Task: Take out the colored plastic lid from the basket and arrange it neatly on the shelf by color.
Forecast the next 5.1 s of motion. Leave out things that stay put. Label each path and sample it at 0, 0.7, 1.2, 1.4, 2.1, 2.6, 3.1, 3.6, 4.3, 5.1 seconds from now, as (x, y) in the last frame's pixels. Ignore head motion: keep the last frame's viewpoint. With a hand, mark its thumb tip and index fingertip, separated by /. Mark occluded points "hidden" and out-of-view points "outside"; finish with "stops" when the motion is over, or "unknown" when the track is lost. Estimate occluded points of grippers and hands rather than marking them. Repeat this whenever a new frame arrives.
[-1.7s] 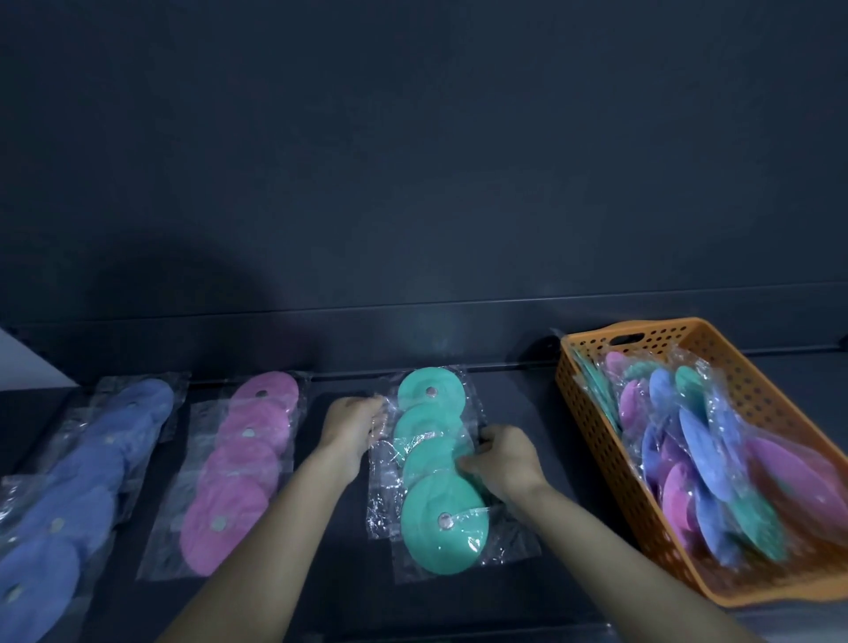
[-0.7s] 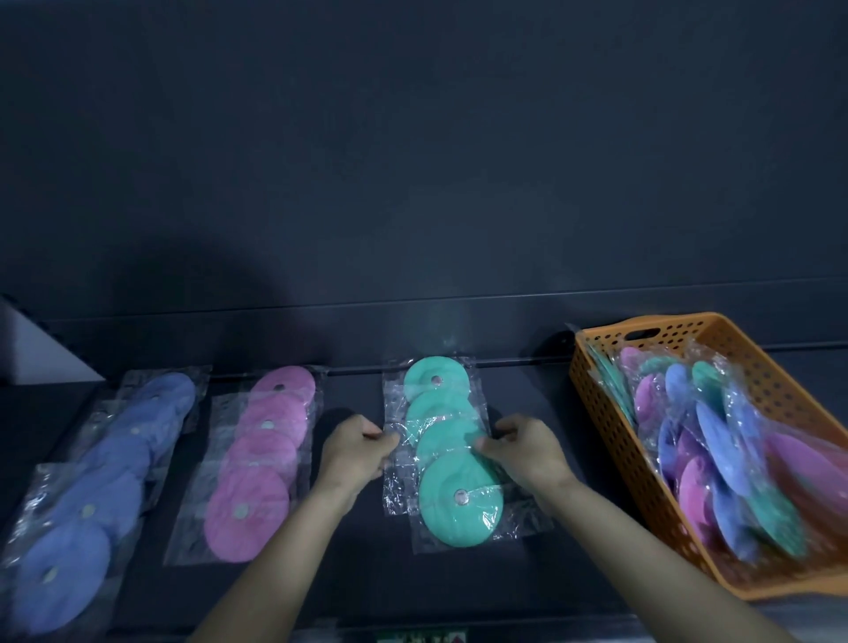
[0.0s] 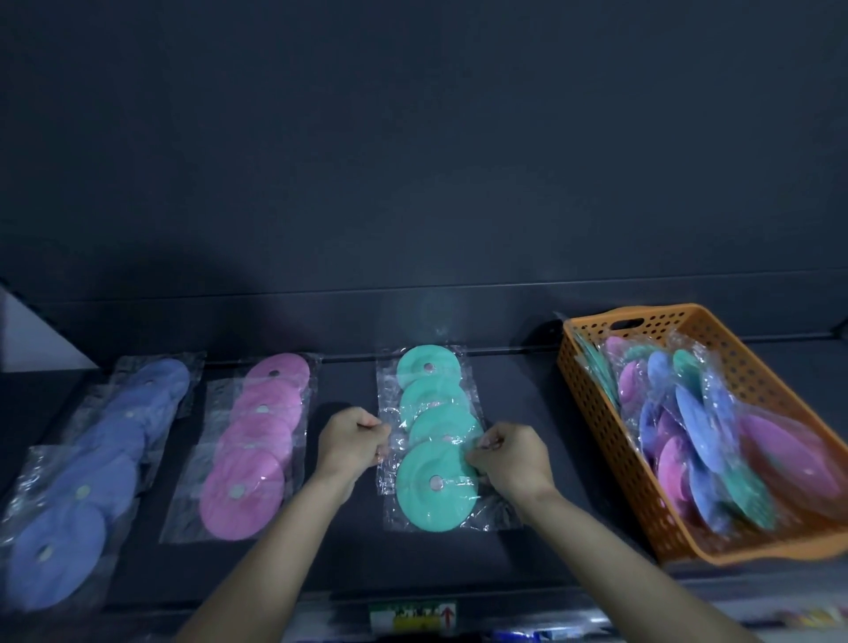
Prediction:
orange plastic basket: (706, 432) (706, 432) (706, 432) (706, 432) (706, 432) (706, 432) (706, 432) (706, 432) (706, 432) (804, 428)
row of bagged green lids: (435, 439) (430, 435) (409, 436) (408, 435) (400, 432) stops
bagged pink lid: (674, 472) (674, 472) (674, 472) (674, 472) (674, 472) (674, 472) (681, 453) (639, 358) (504, 399) (557, 411)
bagged pink lid: hidden hidden hidden hidden hidden (700, 429) (712, 407) (663, 301) (513, 348) (509, 419)
bagged blue lid: hidden hidden hidden hidden hidden (669, 410) (659, 367) (596, 302) (467, 345) (545, 409)
bagged blue lid: (698, 427) (698, 427) (698, 427) (698, 427) (696, 416) (738, 389) (794, 349) (769, 314) (583, 368) (636, 380)
bagged blue lid: hidden hidden hidden hidden (718, 409) (739, 379) (771, 324) (744, 268) (574, 345) (614, 346)
left hand: (384, 427)/(384, 431) (475, 483)/(466, 418) (450, 479)/(442, 412) (459, 453)/(447, 395) (688, 420)/(678, 381) (661, 386)/(679, 373) (659, 378)/(664, 338) (573, 306)/(593, 304) (449, 354)/(461, 348) (578, 475)/(577, 450)
right hand: (473, 456)/(482, 457) (485, 405)/(457, 395) (463, 405)/(438, 398) (487, 395)/(480, 372) (696, 426)/(720, 381) (741, 410)/(765, 410) (792, 352)/(794, 340) (774, 311)/(767, 308) (588, 374)/(588, 367) (637, 380)/(632, 366)

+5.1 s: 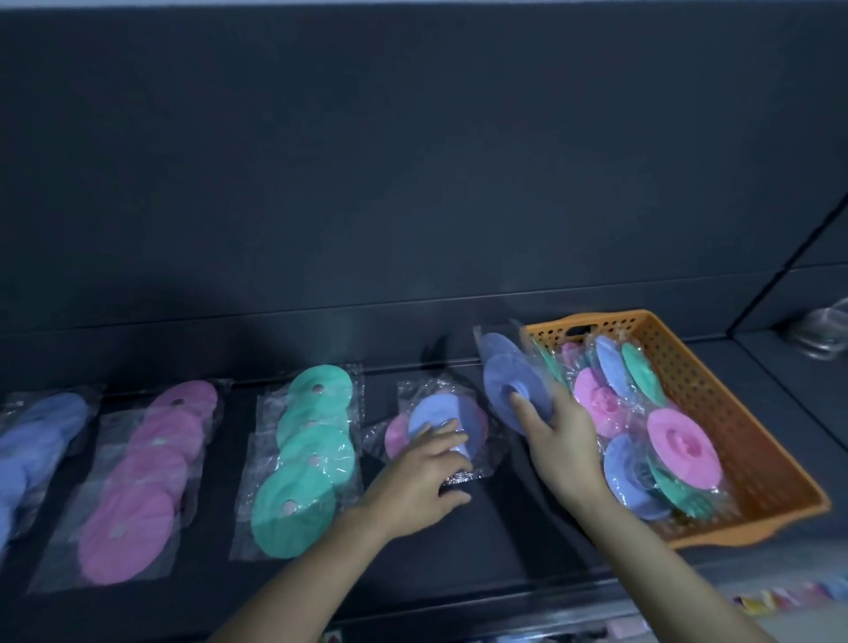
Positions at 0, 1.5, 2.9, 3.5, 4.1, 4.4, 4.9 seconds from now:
bagged pink lid: (457, 424) (454, 411) (454, 411) (454, 411) (458, 432) (458, 466) (452, 480)
bagged pink lid: (401, 436) (436, 543) stops
bagged blue lid: (443, 423) (451, 440) (429, 396) (403, 398) (389, 351) (429, 366) (427, 380)
bagged blue lid: (517, 391) (494, 436) (460, 489) (410, 460) (405, 396) (441, 407) (436, 414)
bagged blue lid: (502, 358) (503, 430) (488, 502) (537, 525) stops
left hand: (471, 487)/(473, 462) (422, 441)/(415, 439) (398, 423)/(411, 418) (377, 431)/(362, 440) (364, 385)/(367, 369) (410, 393)/(412, 381) (416, 386)/(385, 353)
right hand: (514, 391)/(512, 378) (486, 455)/(502, 445) (467, 455)/(461, 452) (470, 433)/(472, 423) (473, 492)/(445, 448) (494, 506)/(449, 475) (484, 500)/(451, 498)

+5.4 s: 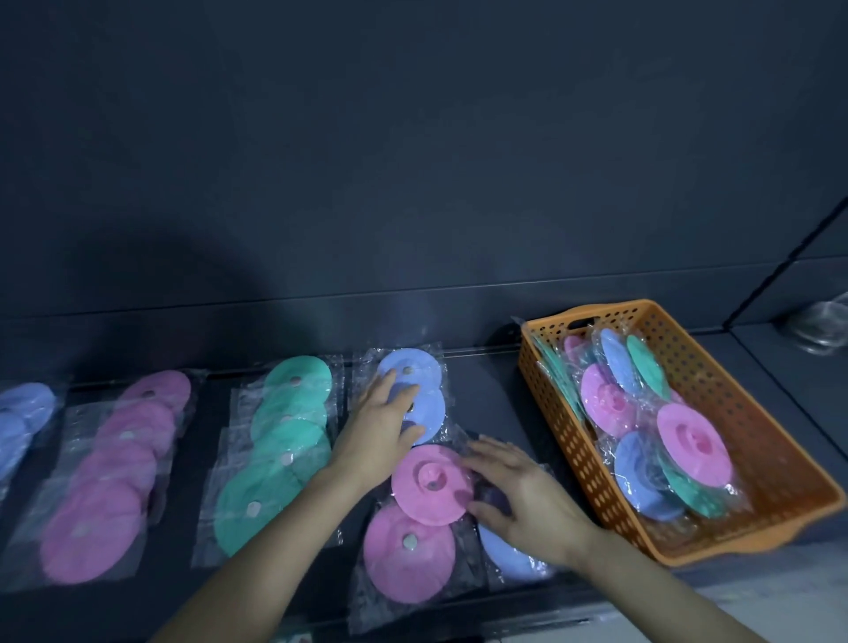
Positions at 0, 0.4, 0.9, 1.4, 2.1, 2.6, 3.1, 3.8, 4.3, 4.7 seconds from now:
bagged pink lid: (432, 484) (427, 485) (398, 440) (331, 462) (137, 555) (72, 579) (69, 582) (61, 585) stops
left hand: (418, 421)/(416, 380) (411, 480)/(411, 460) (369, 443)/(372, 449) (278, 456)/(293, 478) (75, 546)/(72, 570) (3, 568)/(7, 536) (104, 548)/(102, 488) (99, 525)/(50, 472) (104, 502)/(80, 449) (155, 499)/(148, 445)
right hand: (466, 500)/(453, 453) (452, 517)/(421, 468) (425, 425)/(424, 418) (380, 427)/(379, 430) (224, 497)/(206, 502) (151, 519)/(148, 495) (155, 502)/(130, 491) (135, 459)/(128, 476) (152, 419)/(139, 430) (223, 425)/(214, 407)

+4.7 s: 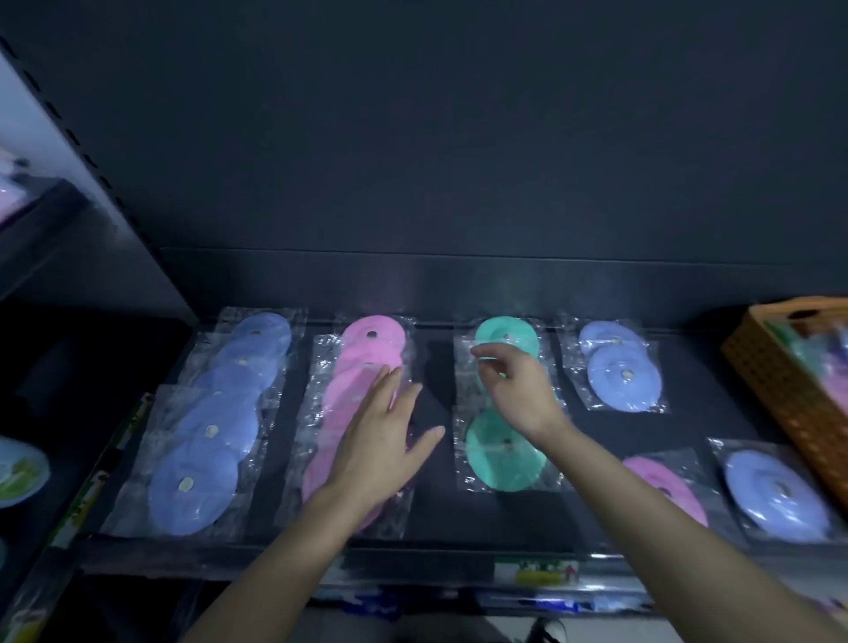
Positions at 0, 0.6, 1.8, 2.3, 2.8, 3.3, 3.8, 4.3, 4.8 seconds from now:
bagged pink lid: (665, 492) (665, 492) (747, 377) (734, 371) (731, 353) (720, 353) stops
bagged blue lid: (775, 495) (775, 495) (826, 490) (799, 469) (791, 451) (697, 429) (634, 419) stops
left hand: (440, 424)/(417, 377) (650, 474)/(619, 436) (744, 360)/(742, 365) (766, 381)/(756, 360) (742, 364)/(756, 345) (661, 416)/(653, 382) (594, 398)/(590, 379) (564, 414)/(545, 380) (568, 462)/(547, 404)
right hand: (485, 367)/(470, 350) (726, 446)/(703, 439) (803, 467)/(821, 443) (784, 441)/(792, 413) (822, 414)/(828, 422) (745, 430)/(762, 428) (679, 416)/(692, 403) (675, 419)/(672, 395) (643, 449)/(636, 404)

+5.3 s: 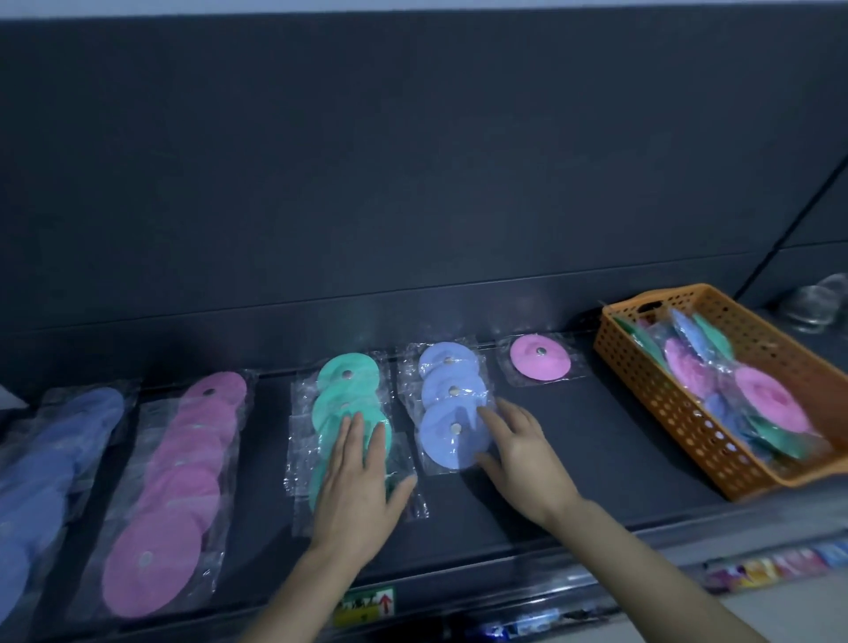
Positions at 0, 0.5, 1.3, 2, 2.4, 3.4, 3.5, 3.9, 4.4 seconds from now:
bagged pink lid: (689, 367) (689, 367) (706, 375) (736, 322) (697, 305) (574, 284) (572, 293) (561, 325) (561, 345)
bagged pink lid: (770, 398) (770, 398) (763, 374) (826, 343) (779, 335) (608, 323) (600, 335) (583, 369) (584, 389)
bagged green lid: hidden hidden (740, 335) hidden hidden (720, 322) (710, 324) (700, 324) (699, 339)
left hand: (414, 468)/(378, 413) (590, 403)/(578, 375) (688, 388)/(699, 360) (723, 311)/(722, 327) (705, 294)/(701, 296) (585, 309)/(577, 294) (577, 316)/(574, 302) (569, 345)/(553, 332) (567, 365)/(554, 355)
right hand: (483, 450)/(480, 405) (684, 384)/(676, 367) (762, 381)/(759, 387) (824, 338)/(828, 336) (799, 321)/(791, 322) (714, 335)/(715, 315) (690, 349)/(705, 312) (710, 340)/(702, 308) (699, 377)/(685, 320)

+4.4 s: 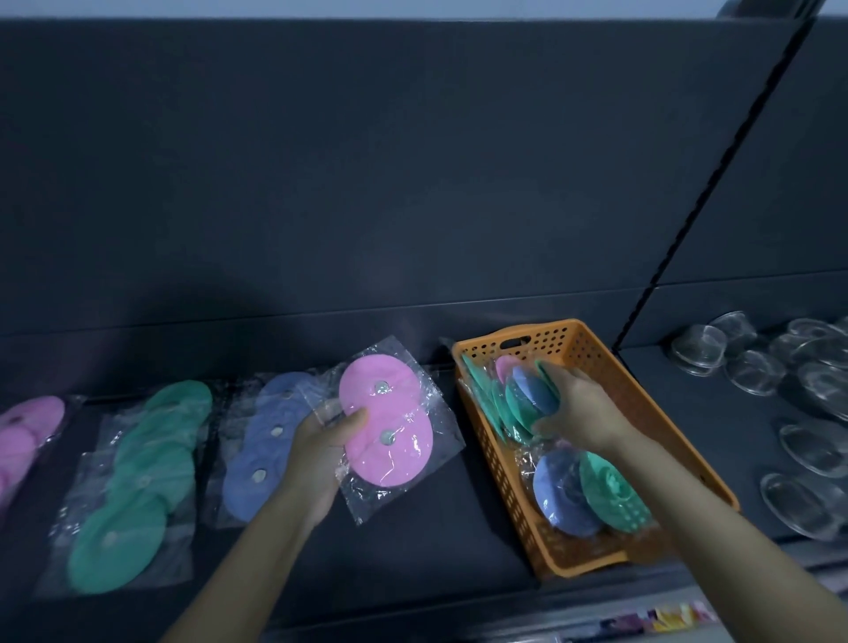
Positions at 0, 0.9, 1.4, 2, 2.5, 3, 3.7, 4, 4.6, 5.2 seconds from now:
bagged pink lid: (379, 388) (390, 431) (393, 409) stops
bagged pink lid: (388, 441) (384, 492) (388, 459) stops
bagged green lid: (547, 384) (465, 372) (469, 380) (380, 434) (268, 491) (133, 560) (111, 579) (103, 575) (110, 575) (94, 573)
left hand: (369, 415)/(371, 399) (372, 456)/(369, 437) (386, 429)/(367, 406) (332, 392)/(368, 418) (227, 512)/(228, 493) (80, 582)/(77, 558) (67, 577)/(50, 570) (60, 572)/(38, 565) (74, 522)/(76, 512) (66, 511)/(71, 504)
right hand: (537, 428)/(536, 362) (484, 392)/(460, 355) (480, 399)/(463, 360) (394, 433)/(380, 430) (366, 497)/(337, 443) (243, 531)/(228, 501) (155, 600)/(155, 539) (155, 585)/(162, 522) (147, 593)/(136, 507) (132, 584)/(156, 500)

